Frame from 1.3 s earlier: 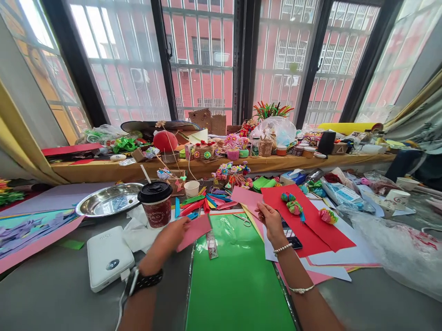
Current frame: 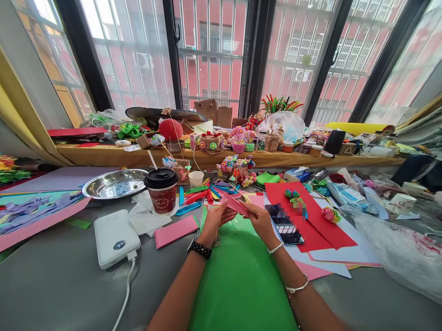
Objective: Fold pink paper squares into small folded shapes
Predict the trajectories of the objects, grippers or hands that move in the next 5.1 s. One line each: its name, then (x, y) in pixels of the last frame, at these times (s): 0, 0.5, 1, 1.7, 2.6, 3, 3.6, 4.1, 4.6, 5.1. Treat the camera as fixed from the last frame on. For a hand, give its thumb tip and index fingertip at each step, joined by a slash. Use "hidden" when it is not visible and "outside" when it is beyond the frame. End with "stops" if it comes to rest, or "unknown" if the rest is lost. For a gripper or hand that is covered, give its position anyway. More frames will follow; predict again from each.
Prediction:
pink paper sheet: (235, 204) (228, 203) (247, 226) (248, 228) (238, 216) (238, 217) (240, 223) (234, 217) (234, 222) (235, 216)
left hand: (229, 202)/(233, 208) (230, 204)/(230, 206) (246, 221)/(248, 222) (247, 223)/(248, 223) (238, 211)/(237, 212) (237, 212)/(236, 214) (237, 213)/(236, 215) (230, 211)/(230, 212) (231, 217)/(233, 219) (228, 213)/(230, 213)
right hand: (246, 211)/(239, 201) (239, 222)/(231, 208) (244, 209)/(240, 210) (243, 210)/(240, 211) (241, 214)/(240, 215) (239, 213)/(239, 216) (238, 217)/(240, 222) (240, 216)/(238, 219) (238, 219)/(235, 221) (245, 213)/(242, 213)

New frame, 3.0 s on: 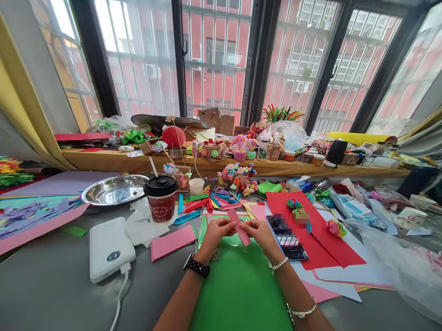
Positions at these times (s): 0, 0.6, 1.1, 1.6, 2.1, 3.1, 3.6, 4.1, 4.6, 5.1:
pink paper sheet: (239, 227) (241, 234) (235, 227) (235, 232) (235, 226) (231, 223) (231, 221) (233, 224) (234, 220) (230, 219)
left hand: (238, 223)/(236, 225) (238, 224)/(236, 225) (231, 221)/(230, 222) (232, 228)/(233, 229) (228, 222)/(230, 223) (218, 212)/(220, 211) (227, 221)/(227, 222) (224, 218)/(224, 221) (236, 221)/(235, 226) (231, 218)/(230, 222)
right hand: (240, 224)/(240, 227) (239, 228)/(240, 233) (241, 227)/(239, 229) (239, 230)/(236, 231) (246, 223)/(243, 223) (242, 221)/(240, 223) (249, 216)/(248, 218) (245, 218)/(245, 222) (242, 218)/(240, 221) (236, 225)/(237, 230)

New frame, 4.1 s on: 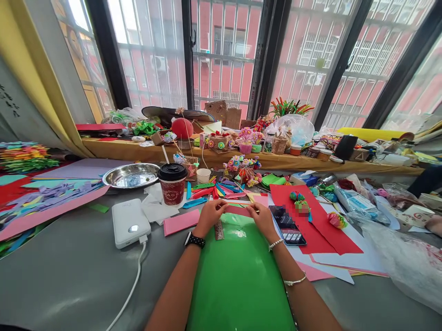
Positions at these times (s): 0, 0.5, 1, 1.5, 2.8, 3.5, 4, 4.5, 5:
pink paper sheet: (237, 211) (238, 206) (234, 206) (233, 208) (240, 221) (239, 221) (238, 222) stops
left hand: (229, 204)/(229, 207) (239, 207)/(238, 212) (235, 204)/(234, 208) (234, 204)/(237, 196) (240, 208)/(240, 211) (240, 206)/(239, 213) (241, 209)/(242, 211) (242, 211)/(241, 219) (243, 214)/(244, 218)
right hand: (249, 206)/(248, 210) (245, 205)/(244, 208) (240, 211)/(241, 216) (239, 215)/(239, 221) (244, 207)/(241, 204) (245, 211)/(237, 202) (248, 203)/(241, 206) (243, 209)/(240, 210) (245, 209)/(242, 210)

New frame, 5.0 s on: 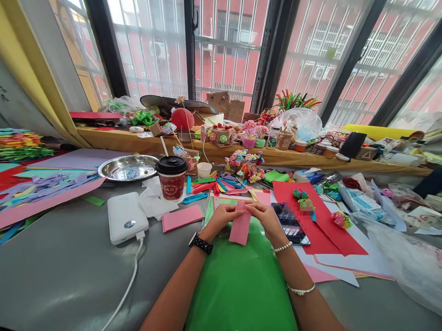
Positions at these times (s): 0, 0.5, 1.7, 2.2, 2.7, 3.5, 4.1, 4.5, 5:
pink paper sheet: (240, 223) (239, 225) (234, 221) (232, 227) (241, 195) (235, 197) (239, 193) (240, 195) (244, 196)
left hand: (245, 212)/(246, 215) (245, 212)/(245, 216) (242, 209)/(242, 212) (244, 216)/(243, 221) (241, 204)/(240, 206) (240, 207)/(237, 210) (238, 204)/(237, 204) (239, 205)/(234, 196) (240, 206)/(235, 196)
right hand: (247, 207)/(244, 208) (246, 207)/(244, 206) (245, 206)/(247, 218) (246, 215)/(247, 216) (251, 204)/(255, 206) (246, 206)/(244, 209) (244, 208)/(243, 212) (247, 210)/(240, 204) (243, 213)/(239, 212)

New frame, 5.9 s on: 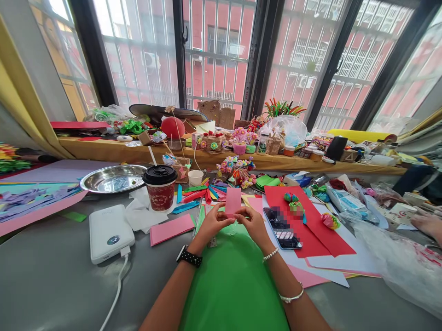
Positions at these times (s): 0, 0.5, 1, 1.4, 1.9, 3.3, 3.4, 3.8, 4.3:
pink paper sheet: (233, 201) (231, 202) (230, 203) (229, 204) (228, 205) (230, 211) (235, 216) (235, 228) (232, 227)
left hand: (236, 221)/(229, 206) (234, 220)/(228, 206) (235, 221)/(229, 207) (237, 222)/(230, 210) (235, 221)/(228, 207) (236, 223)/(231, 207) (239, 229)/(236, 210) (235, 216)/(236, 215) (229, 210)/(232, 212)
right hand: (235, 215)/(235, 216) (235, 216)/(233, 213) (235, 214)/(234, 218) (234, 215)/(236, 220) (235, 217)/(235, 223) (243, 208)/(240, 208) (244, 208)/(241, 206) (239, 212)/(238, 212) (239, 216)/(231, 210)

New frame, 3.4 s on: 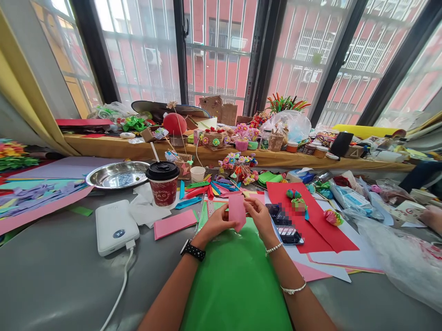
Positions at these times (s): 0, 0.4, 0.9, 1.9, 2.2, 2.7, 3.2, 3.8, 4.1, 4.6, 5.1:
pink paper sheet: (237, 211) (237, 223) (234, 222) (234, 226) (231, 229) (234, 229) (234, 232) (232, 227) (229, 226) (233, 231) (234, 197)
left hand: (240, 224)/(238, 206) (236, 211)/(238, 210) (231, 205)/(234, 207) (234, 211)/(235, 213) (234, 212)/(235, 215) (237, 216)/(237, 217) (238, 219)/(238, 221) (236, 213)/(235, 218) (235, 212)/(235, 216) (240, 218)/(238, 221) (235, 209)/(235, 209)
right hand: (245, 203)/(243, 201) (240, 208)/(239, 207) (240, 211)/(233, 205) (239, 209)/(239, 214) (237, 212)/(238, 215) (238, 210)/(237, 215) (237, 211)/(237, 215) (238, 209)/(239, 216) (237, 212)/(239, 221) (242, 213)/(243, 218) (244, 205)/(245, 207)

